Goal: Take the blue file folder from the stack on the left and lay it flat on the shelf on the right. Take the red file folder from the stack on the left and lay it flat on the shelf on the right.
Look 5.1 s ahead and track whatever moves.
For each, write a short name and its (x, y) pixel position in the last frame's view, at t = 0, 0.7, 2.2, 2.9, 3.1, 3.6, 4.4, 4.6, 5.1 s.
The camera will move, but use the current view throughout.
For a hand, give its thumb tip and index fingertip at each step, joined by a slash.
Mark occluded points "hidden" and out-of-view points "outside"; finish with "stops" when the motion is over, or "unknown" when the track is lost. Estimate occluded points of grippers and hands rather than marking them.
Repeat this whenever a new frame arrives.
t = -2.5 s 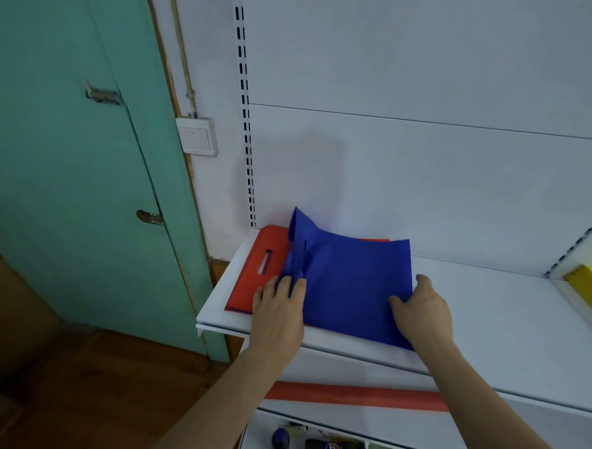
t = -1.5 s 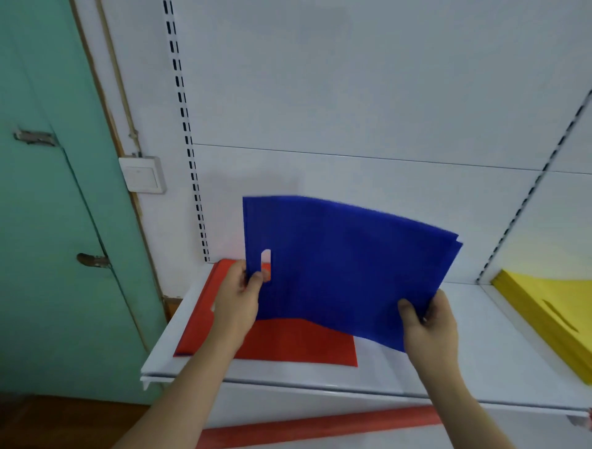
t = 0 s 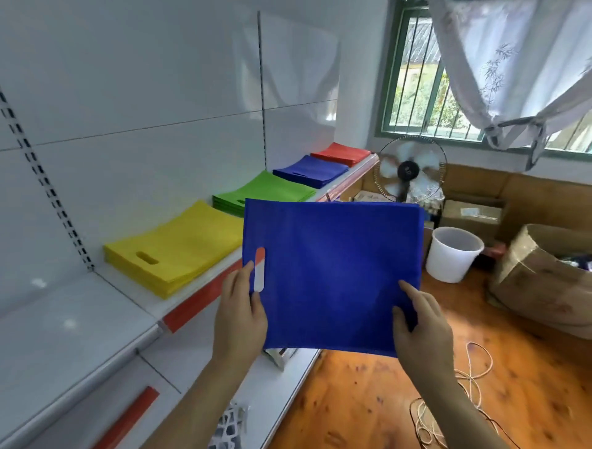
blue file folder: (333, 276) (385, 200) (324, 160) (320, 166) (322, 165) (322, 165) hidden hidden hidden
left hand: (254, 293)/(252, 265) (331, 211)/(329, 193) (306, 177)/(295, 177) (301, 182)/(291, 186) (301, 180)/(290, 183) (314, 181)/(298, 182) (307, 272)/(287, 289) (277, 307)/(250, 331) outside
right hand: (398, 314)/(402, 288) (424, 227)/(428, 212) (339, 162)/(333, 157) (326, 173)/(322, 169) (327, 170)/(322, 164) (327, 174)/(314, 169) (306, 248)/(276, 244) (273, 272)/(239, 270) (167, 355)/(95, 366)

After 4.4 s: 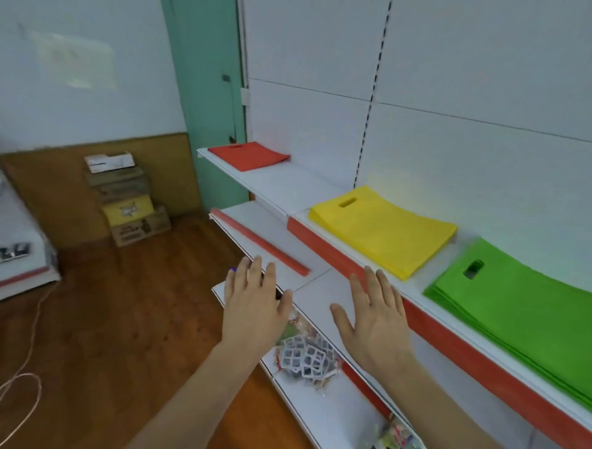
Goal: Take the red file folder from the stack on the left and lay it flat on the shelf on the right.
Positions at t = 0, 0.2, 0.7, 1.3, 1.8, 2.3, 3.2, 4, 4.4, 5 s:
red file folder: (248, 156) (248, 156) (248, 156) (248, 156) (248, 156) (248, 156) (251, 162) (256, 143) (260, 138) (256, 151)
left hand: (289, 290)/(272, 267) (257, 258)/(243, 239) (210, 204)/(198, 193) (201, 165)/(198, 161) (222, 152)/(220, 146) (230, 157)/(232, 153) (230, 161)/(237, 146) (238, 136)/(242, 131) (237, 135)/(239, 134) (247, 144)/(246, 139)
right hand: (336, 305)/(356, 281) (298, 261)/(316, 245) (238, 199)/(254, 188) (226, 168)/(244, 168) (238, 157)/(255, 156) (245, 165)/(260, 169) (261, 175)/(274, 175) (264, 154)/(268, 148) (265, 161)/(263, 157) (253, 176)/(256, 167)

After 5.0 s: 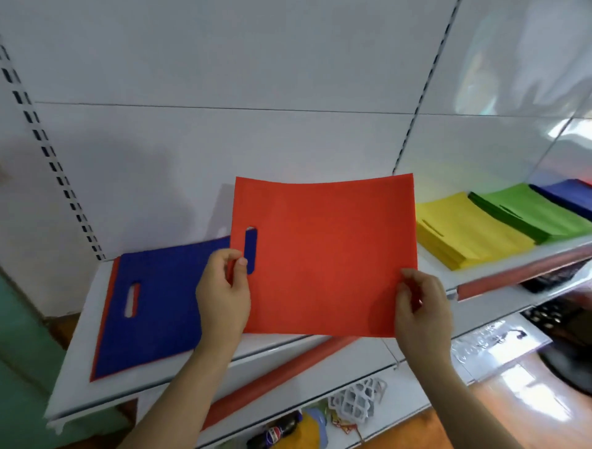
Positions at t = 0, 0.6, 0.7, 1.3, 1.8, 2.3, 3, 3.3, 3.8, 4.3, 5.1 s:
red file folder: (324, 257) (589, 302) outside outside outside outside outside outside outside outside outside
left hand: (242, 262)/(241, 256) (480, 280)/(491, 261) (518, 286)/(529, 267) outside outside outside outside outside outside/(590, 195) outside outside
right hand: (405, 291)/(402, 275) outside outside outside outside outside outside outside outside outside outside

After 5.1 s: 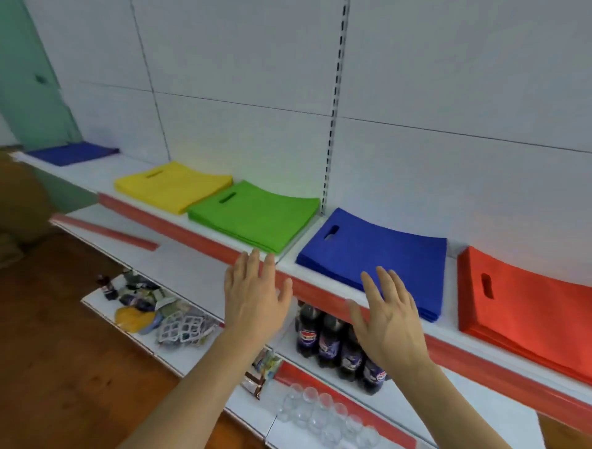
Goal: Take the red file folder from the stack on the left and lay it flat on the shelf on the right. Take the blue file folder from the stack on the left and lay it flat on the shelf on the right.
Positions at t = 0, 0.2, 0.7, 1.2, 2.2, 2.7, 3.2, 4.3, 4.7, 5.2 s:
left hand: (288, 280)/(268, 255) (201, 284)/(182, 260) (72, 251)/(54, 238) outside (14, 153)/(11, 147) (42, 149)/(45, 146) (57, 158)/(63, 155) (48, 147)/(59, 150) (52, 153)/(59, 142) (62, 154)/(65, 147)
right hand: (350, 305)/(366, 277) (257, 298)/(275, 272) (119, 245)/(141, 229) (47, 216)/(63, 200) (39, 151)/(65, 150) (59, 153)/(80, 148) (70, 161)/(95, 162) (88, 165)/(103, 168) (95, 169)/(101, 172) (92, 157)/(98, 157)

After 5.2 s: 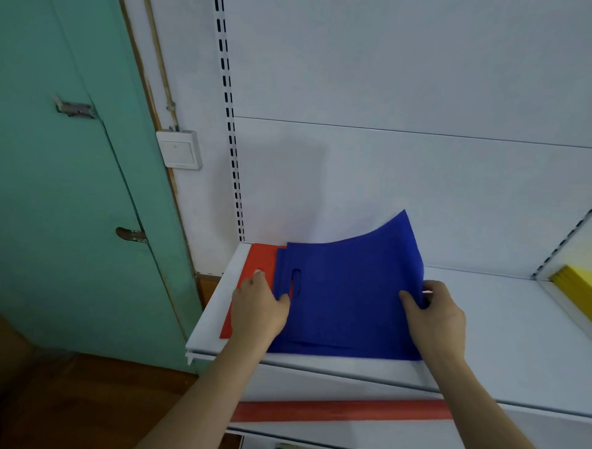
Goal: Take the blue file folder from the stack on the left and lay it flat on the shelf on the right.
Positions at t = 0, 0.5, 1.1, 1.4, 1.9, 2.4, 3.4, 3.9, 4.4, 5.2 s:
blue file folder: (352, 294) (366, 288) (390, 257) (432, 272) outside hidden hidden outside outside outside
left hand: (284, 294)/(261, 270) (297, 288)/(272, 265) (295, 266)/(304, 266) (325, 259)/(324, 239) (558, 357)/(587, 348) outside outside outside outside outside
right hand: (407, 294)/(418, 291) (421, 298)/(424, 285) (454, 305)/(454, 297) (523, 326)/(566, 296) outside unknown

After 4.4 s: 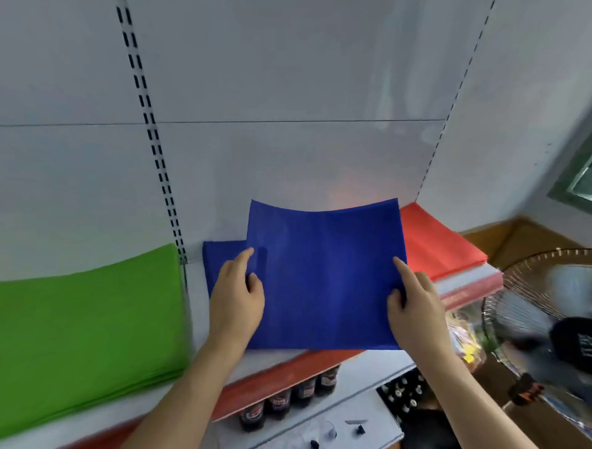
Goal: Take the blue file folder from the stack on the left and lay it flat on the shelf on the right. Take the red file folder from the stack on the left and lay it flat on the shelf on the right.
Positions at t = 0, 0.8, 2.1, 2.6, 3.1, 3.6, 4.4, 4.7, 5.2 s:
blue file folder: (326, 278) (294, 273) (311, 281) hidden hidden hidden hidden hidden hidden
left hand: (251, 275)/(249, 250) (216, 286)/(210, 277) (93, 385)/(22, 378) unknown
right hand: (399, 294)/(399, 260) (339, 268)/(339, 259) (192, 343)/(195, 297) outside unknown

